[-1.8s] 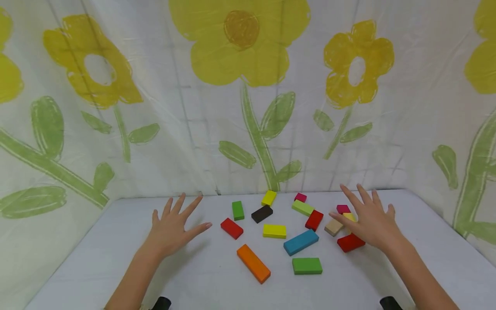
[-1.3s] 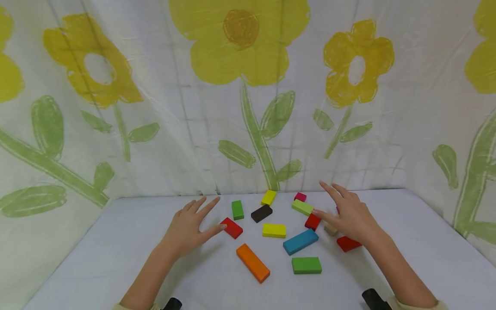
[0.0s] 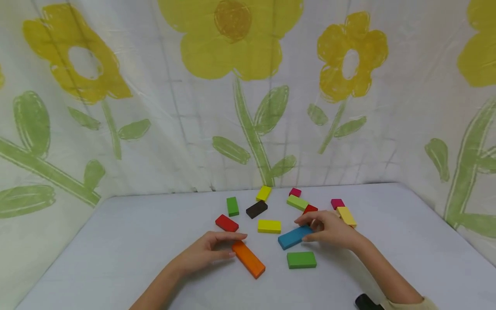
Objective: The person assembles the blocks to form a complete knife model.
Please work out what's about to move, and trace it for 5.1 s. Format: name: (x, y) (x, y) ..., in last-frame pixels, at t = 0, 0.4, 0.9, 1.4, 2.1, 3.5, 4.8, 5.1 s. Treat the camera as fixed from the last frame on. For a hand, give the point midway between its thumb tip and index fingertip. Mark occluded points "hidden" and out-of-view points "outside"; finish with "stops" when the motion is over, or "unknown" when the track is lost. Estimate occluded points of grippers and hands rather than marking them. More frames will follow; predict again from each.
long orange block: (248, 259) (248, 263) (246, 252) (244, 247) stops
long blue block: (295, 237) (294, 238) (292, 239) (286, 241) (281, 243) stops
right hand: (295, 232) (297, 236) (296, 238) (290, 240) (284, 243) (280, 243) (295, 244) (295, 257)

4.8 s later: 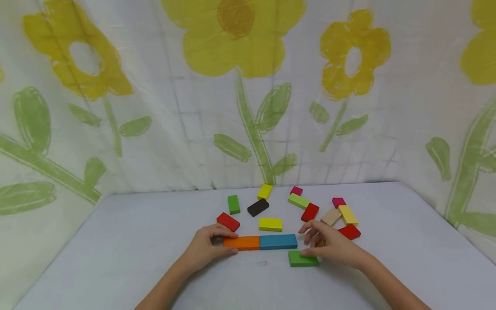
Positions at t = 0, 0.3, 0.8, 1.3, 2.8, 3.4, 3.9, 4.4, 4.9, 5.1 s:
green block: (303, 258) (303, 258) (302, 258) (305, 245) (308, 239) stops
right hand: (297, 243) (296, 255) (297, 257) (300, 245) (302, 240) (302, 241) (303, 241) (309, 236) (333, 226) (339, 228)

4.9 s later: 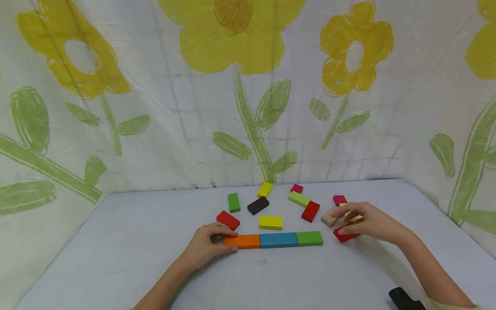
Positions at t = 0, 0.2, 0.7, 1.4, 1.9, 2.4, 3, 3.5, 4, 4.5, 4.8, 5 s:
red block: (346, 233) (346, 232) (346, 233) (342, 235) (334, 236) stops
right hand: (333, 224) (339, 226) (345, 232) (341, 234) (330, 235) (330, 235) (330, 236) (330, 235) (340, 217) (347, 213) stops

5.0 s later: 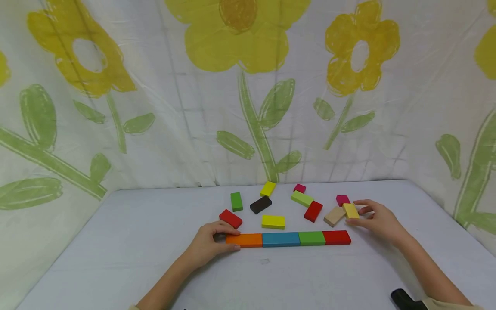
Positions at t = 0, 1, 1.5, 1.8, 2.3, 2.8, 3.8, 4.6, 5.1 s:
pale yellow block: (351, 212) (358, 215) (361, 224) (362, 231) (361, 235) (361, 236) (357, 233) stops
right hand: (349, 212) (355, 215) (359, 224) (358, 231) (357, 235) (356, 236) (350, 230) (333, 237) (333, 238)

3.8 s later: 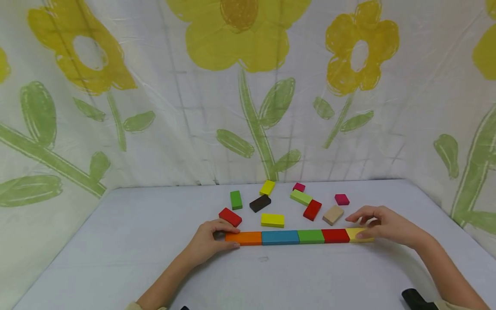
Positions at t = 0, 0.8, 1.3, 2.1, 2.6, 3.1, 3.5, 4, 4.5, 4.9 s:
red block: (230, 217) (230, 217) (230, 217) (231, 219) (233, 221) (232, 221) (229, 214) (255, 221) (283, 247) (286, 257)
left hand: (237, 238) (237, 238) (235, 233) (221, 218) (224, 221) (224, 222) (221, 216) (245, 222) (274, 245) (279, 258)
right hand: (348, 228) (332, 236) stops

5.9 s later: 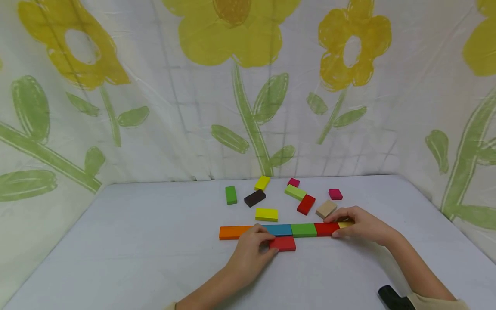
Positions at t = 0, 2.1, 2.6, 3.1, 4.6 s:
bright yellow block: (267, 214) (267, 214) (267, 214) (267, 213) (283, 258)
left hand: (275, 247) (268, 208) (264, 213) (264, 213) (282, 261)

